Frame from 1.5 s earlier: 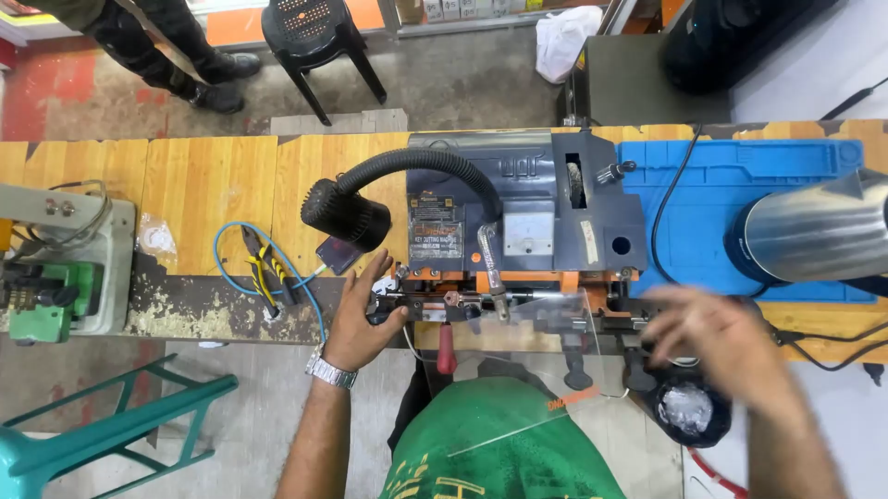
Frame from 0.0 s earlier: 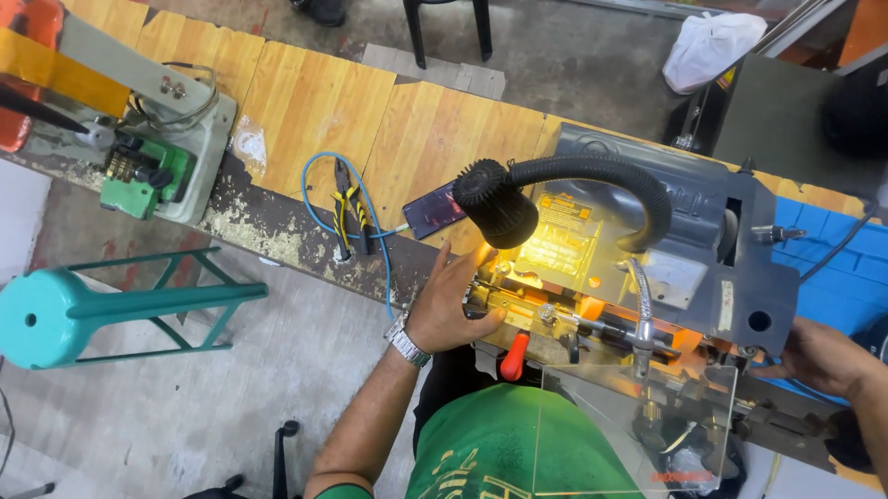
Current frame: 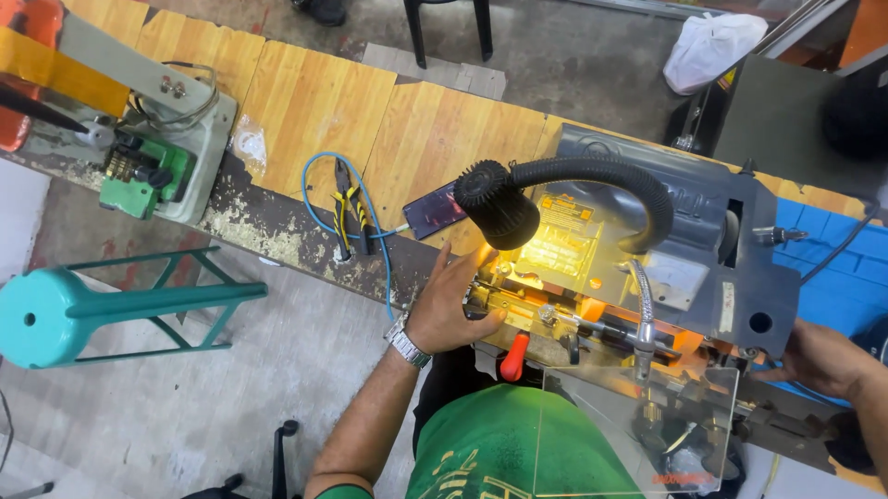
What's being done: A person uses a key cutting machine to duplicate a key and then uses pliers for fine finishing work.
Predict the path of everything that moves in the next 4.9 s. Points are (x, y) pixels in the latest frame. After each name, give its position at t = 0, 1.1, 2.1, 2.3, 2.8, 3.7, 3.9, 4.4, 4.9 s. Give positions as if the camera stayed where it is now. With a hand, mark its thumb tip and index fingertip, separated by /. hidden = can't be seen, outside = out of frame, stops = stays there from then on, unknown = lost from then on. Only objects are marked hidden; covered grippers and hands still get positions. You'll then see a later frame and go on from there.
key machine carriage with red handle: (527, 316) (520, 311) (521, 312) (521, 313) (522, 313) (520, 310) (517, 307) (501, 302) (507, 307)
right hand: (768, 305)/(745, 308) (771, 311)/(749, 316) (772, 317)/(749, 317) (777, 318)/(755, 319) (777, 316)/(755, 322) (783, 318)/(764, 331) (784, 336)/(773, 336) (793, 321)/(771, 330) (798, 359)/(782, 349)

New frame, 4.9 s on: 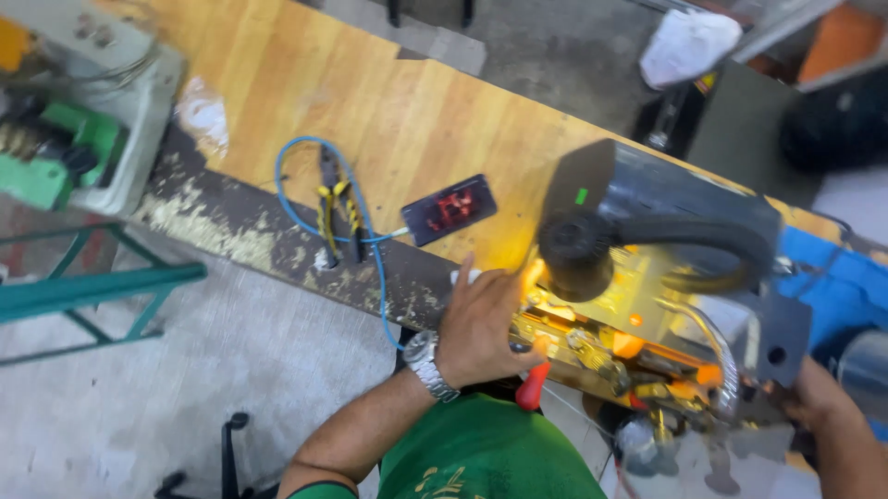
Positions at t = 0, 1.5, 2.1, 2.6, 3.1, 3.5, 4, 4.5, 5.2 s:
key machine carriage with red handle: (547, 347) (552, 345) (559, 347) (566, 354) (558, 346) stops
left hand: (542, 348)/(526, 287) (516, 329)/(509, 260) (524, 332)/(514, 257) (537, 336)/(526, 304) (550, 384)/(522, 295) (553, 377)/(532, 288) (550, 376)/(525, 290) (551, 376)/(530, 289) (525, 342)/(522, 281)
right hand: (765, 364)/(751, 354) (789, 355)/(755, 340) (790, 349)/(749, 341) (757, 325)/(719, 330) (745, 333)/(716, 328) (749, 334)/(728, 333) stops

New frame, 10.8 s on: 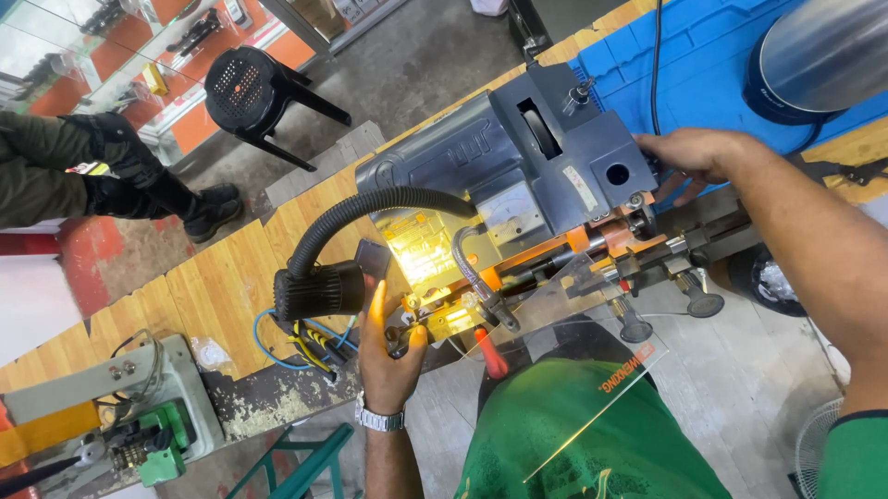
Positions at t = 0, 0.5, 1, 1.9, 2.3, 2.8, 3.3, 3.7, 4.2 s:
clear plastic safety shield: (549, 376) (549, 376) (549, 376) (549, 376) (549, 376) (549, 376) (555, 373) (374, 395) (411, 399)
key machine carriage with red handle: (462, 317) (461, 317) (433, 323) (424, 331) (430, 331) (433, 329) stops
left hand: (420, 332)/(379, 283) (422, 331)/(378, 285) (438, 349)/(385, 299) (422, 345)/(383, 313) (426, 343)/(373, 292) (427, 338)/(373, 291) (429, 336)/(380, 302) (424, 336)/(381, 297) (418, 335)/(381, 298)
right hand: (632, 137)/(634, 172) (633, 155)/(628, 171) (677, 142)/(677, 160) (682, 140)/(680, 148) (684, 144)/(682, 159) (670, 142)/(665, 150) (688, 344)/(660, 321) (563, 353)/(545, 349) (529, 399)/(577, 415)

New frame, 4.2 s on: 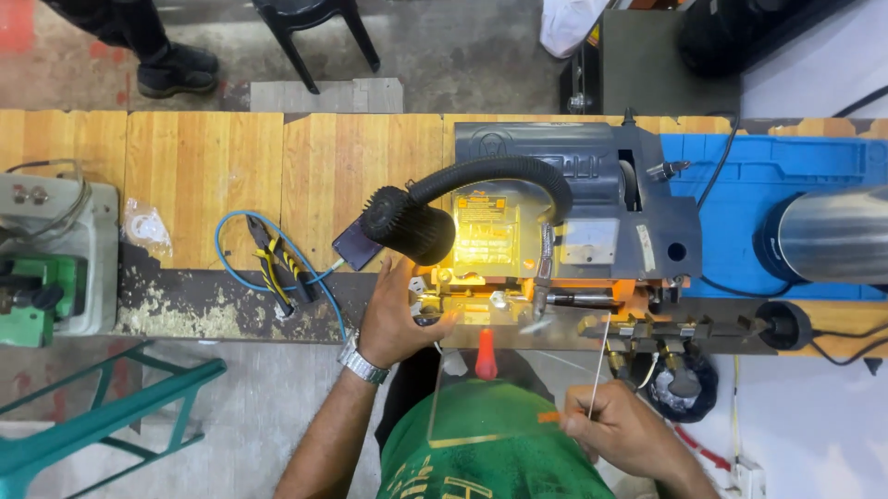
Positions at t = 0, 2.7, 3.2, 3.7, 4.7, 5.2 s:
clear plastic safety shield: (516, 377) (568, 369) stops
left hand: (457, 313)/(433, 261) (465, 323)/(419, 245) stops

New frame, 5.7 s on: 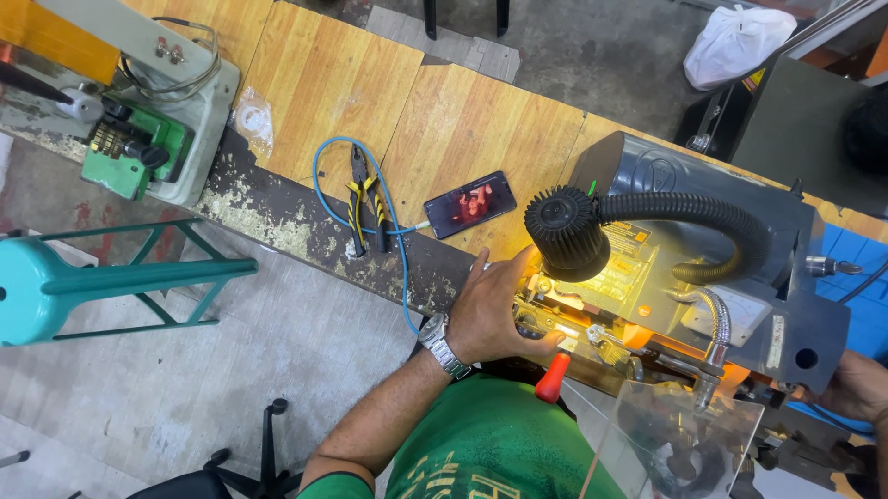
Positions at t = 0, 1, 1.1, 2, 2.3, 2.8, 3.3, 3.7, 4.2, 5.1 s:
key machine carriage with red handle: (569, 338) (570, 339) (570, 340) (571, 340) (571, 341) (572, 342) (576, 341) (576, 342) (578, 346) (585, 347)
left hand: (558, 344)/(533, 250) (561, 341)/(532, 253) (561, 342)/(532, 253) (564, 350)/(534, 254) (562, 344)/(533, 251) (563, 344)/(533, 252) (565, 348)/(532, 258) (565, 349)/(531, 258) (568, 350)/(535, 269) (558, 341)/(543, 265)

